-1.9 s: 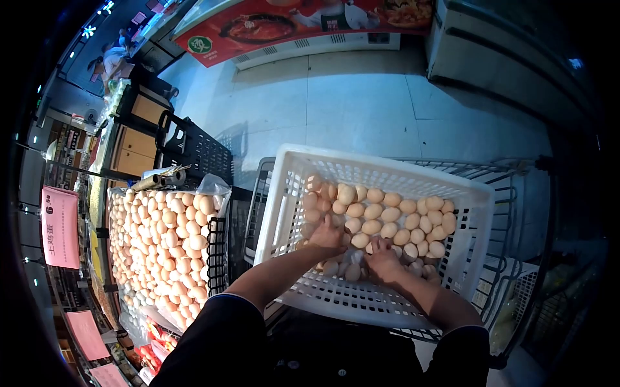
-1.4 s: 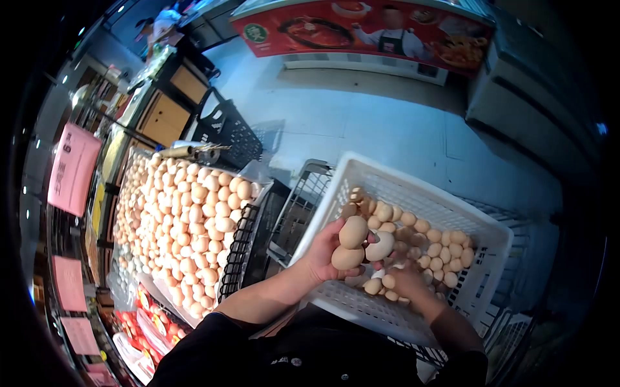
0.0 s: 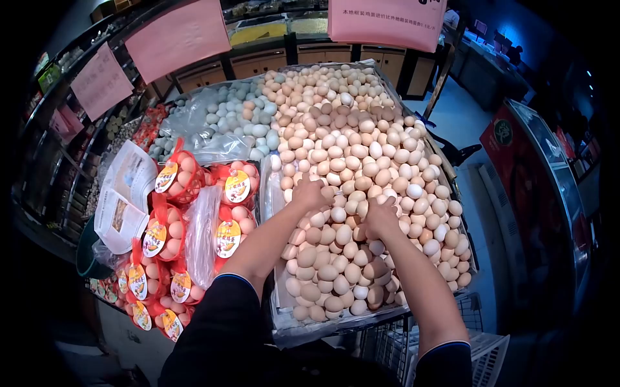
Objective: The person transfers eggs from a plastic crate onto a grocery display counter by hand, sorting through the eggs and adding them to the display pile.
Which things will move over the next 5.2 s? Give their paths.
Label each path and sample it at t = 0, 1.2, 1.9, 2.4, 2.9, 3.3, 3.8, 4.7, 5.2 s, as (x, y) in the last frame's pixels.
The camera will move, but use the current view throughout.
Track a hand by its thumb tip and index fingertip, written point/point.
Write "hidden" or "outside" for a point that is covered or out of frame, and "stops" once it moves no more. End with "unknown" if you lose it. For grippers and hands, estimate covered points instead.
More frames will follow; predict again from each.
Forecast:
handful of three pale brown eggs: hidden hidden outside outside outside outside (493, 377) (312, 229) (303, 193)
handful of brown eggs: hidden hidden hidden hidden outside outside outside (388, 242) (369, 224)
left hand: (332, 204)/(323, 188) (496, 355)/(525, 340) outside outside outside (510, 376)/outside (505, 358)/(501, 372) (326, 239)/(313, 221) (318, 202)/(308, 188)
right hand: (365, 223)/(374, 208) outside outside outside outside outside outside (371, 255)/(385, 237) (355, 242)/(362, 224)

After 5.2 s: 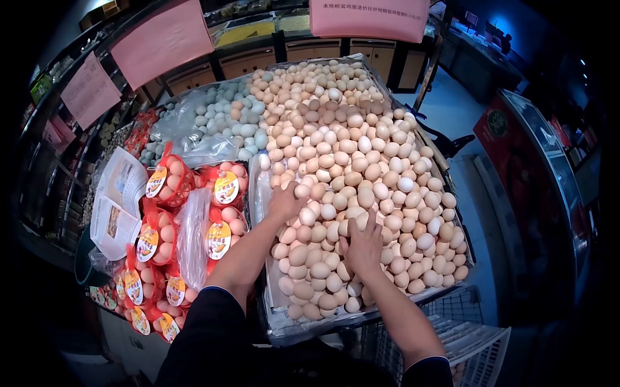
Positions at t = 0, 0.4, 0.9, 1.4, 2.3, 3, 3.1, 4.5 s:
handful of three pale brown eggs: hidden hidden hidden (468, 352) (469, 352) (491, 383) (491, 380) (317, 234)
handful of brown eggs: hidden hidden hidden outside outside outside outside (383, 210)
left hand: (308, 199)/(297, 186) (313, 199)/(303, 177) (401, 234)/(406, 216) (449, 365)/(463, 369) (455, 361)/(462, 357) (497, 359)/(494, 379) (498, 356)/(493, 375) (326, 254)/(331, 239)
right hand: (346, 239)/(353, 220) (344, 245)/(353, 214) (486, 331)/(498, 323) outside outside outside outside (370, 215)/(386, 197)

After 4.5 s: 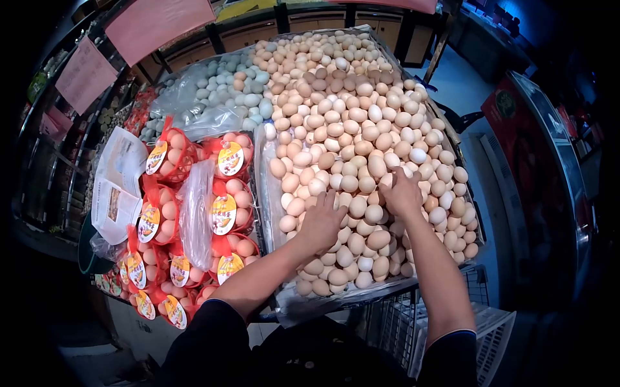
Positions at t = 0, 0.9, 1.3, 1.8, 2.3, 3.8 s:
left hand: (336, 226)/(342, 211) (379, 263)/(388, 234) (459, 375)/(475, 361) (460, 333)/(471, 325) (458, 334)/(470, 329) (471, 341)/(475, 330)
right hand: (383, 186)/(398, 168) (426, 269)/(444, 255) outside outside outside outside

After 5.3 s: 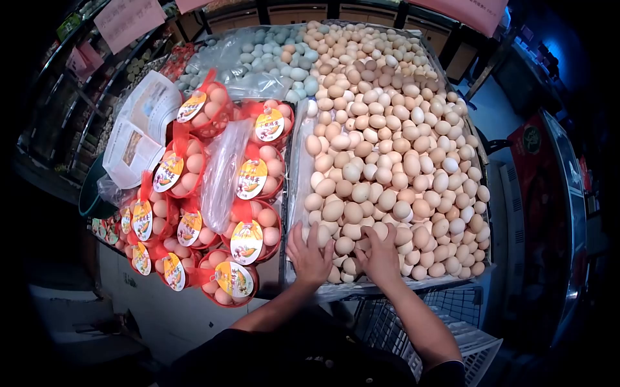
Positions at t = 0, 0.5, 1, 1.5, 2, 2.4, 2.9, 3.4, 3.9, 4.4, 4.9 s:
handful of brown eggs: (312, 238) (311, 242) (326, 251) hidden hidden hidden hidden hidden hidden hidden hidden
handful of three brown eggs: (375, 237) (381, 239) (391, 262) hidden hidden hidden hidden hidden hidden hidden hidden
left hand: (331, 244)/(316, 224) (337, 257)/(322, 233) (353, 280)/(342, 253) (484, 365)/(504, 353) (434, 365)/(446, 358) (433, 370)/(447, 365) (432, 375)/(442, 367) (434, 376)/(443, 367) (431, 372)/(442, 365) (430, 368)/(442, 366) (437, 364)/(445, 362)
right hand: (359, 251)/(366, 229) (367, 247)/(375, 226) (373, 273)/(383, 261) outside outside (422, 377)/(436, 375) (413, 380)/(428, 377) (412, 381)/(423, 377) (422, 382)/(430, 383) outside/(434, 386) outside

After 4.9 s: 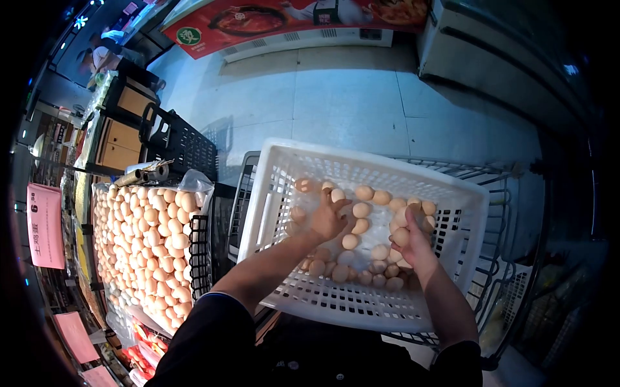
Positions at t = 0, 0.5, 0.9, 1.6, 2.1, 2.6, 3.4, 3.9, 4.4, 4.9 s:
handful of three pale brown eggs: (337, 209) (231, 248) (128, 294) (135, 278) hidden hidden hidden hidden hidden hidden
handful of three brown eggs: (403, 228) (296, 215) (131, 282) (132, 276) hidden hidden hidden hidden hidden hidden
pale beige egg: hidden hidden hidden hidden hidden (359, 207) (245, 301) outside outside outside
brown egg: hidden hidden hidden hidden hidden hidden (279, 298) (162, 372) (155, 362) (164, 327)
left hand: (344, 216)/(348, 200) (218, 227)/(238, 211) (119, 291)/(118, 283) (135, 278)/(135, 272) (132, 278)/(131, 274) (124, 266)/(115, 255) (249, 326)/(222, 295) outside outside outside
right hand: (409, 209)/(397, 218) (327, 177)/(284, 195) (140, 301)/(133, 280) (146, 295)/(135, 279) (242, 227)/(261, 223) (346, 206)/(372, 204) (256, 308)/(264, 286) (153, 362)/(159, 373) (144, 357)/(156, 362) (170, 333)/(159, 321)

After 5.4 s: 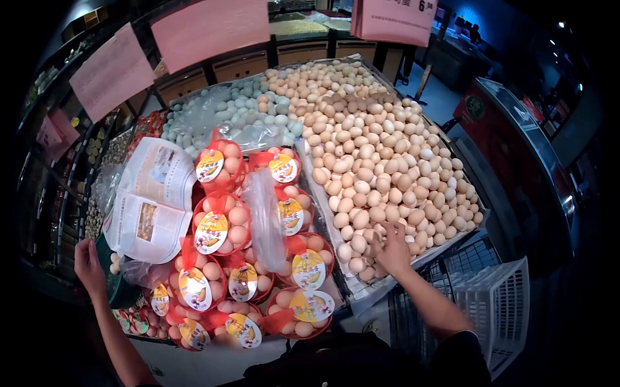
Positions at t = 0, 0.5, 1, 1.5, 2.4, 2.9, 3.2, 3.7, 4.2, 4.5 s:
handful of three pale brown eggs: hidden (548, 287) (495, 285) (493, 286) (492, 289) (530, 304) (536, 294) (524, 234) (344, 146) (336, 148)
handful of three eggs, two tan and one white: hidden hidden hidden (468, 320) (470, 318) (468, 318) (468, 318) (522, 289) (412, 195) (348, 193)
left hand: (90, 244)/(90, 242) (519, 289)/(532, 270) (488, 295)/(493, 281) (485, 295)/(492, 287) (481, 296)/(489, 288) (530, 290)/(528, 304) (536, 278)/(534, 291) (502, 208)/(509, 218) (344, 145)/(328, 140) (343, 157)/(331, 147)
right hand: (373, 242)/(380, 226) (501, 326)/(501, 325) (483, 346)/(483, 345) (463, 324)/(473, 313) (465, 315)/(473, 309) (464, 314)/(469, 311) (470, 312)/(465, 314) (531, 274)/(519, 270) (414, 198)/(411, 186) (342, 202)/(343, 191)

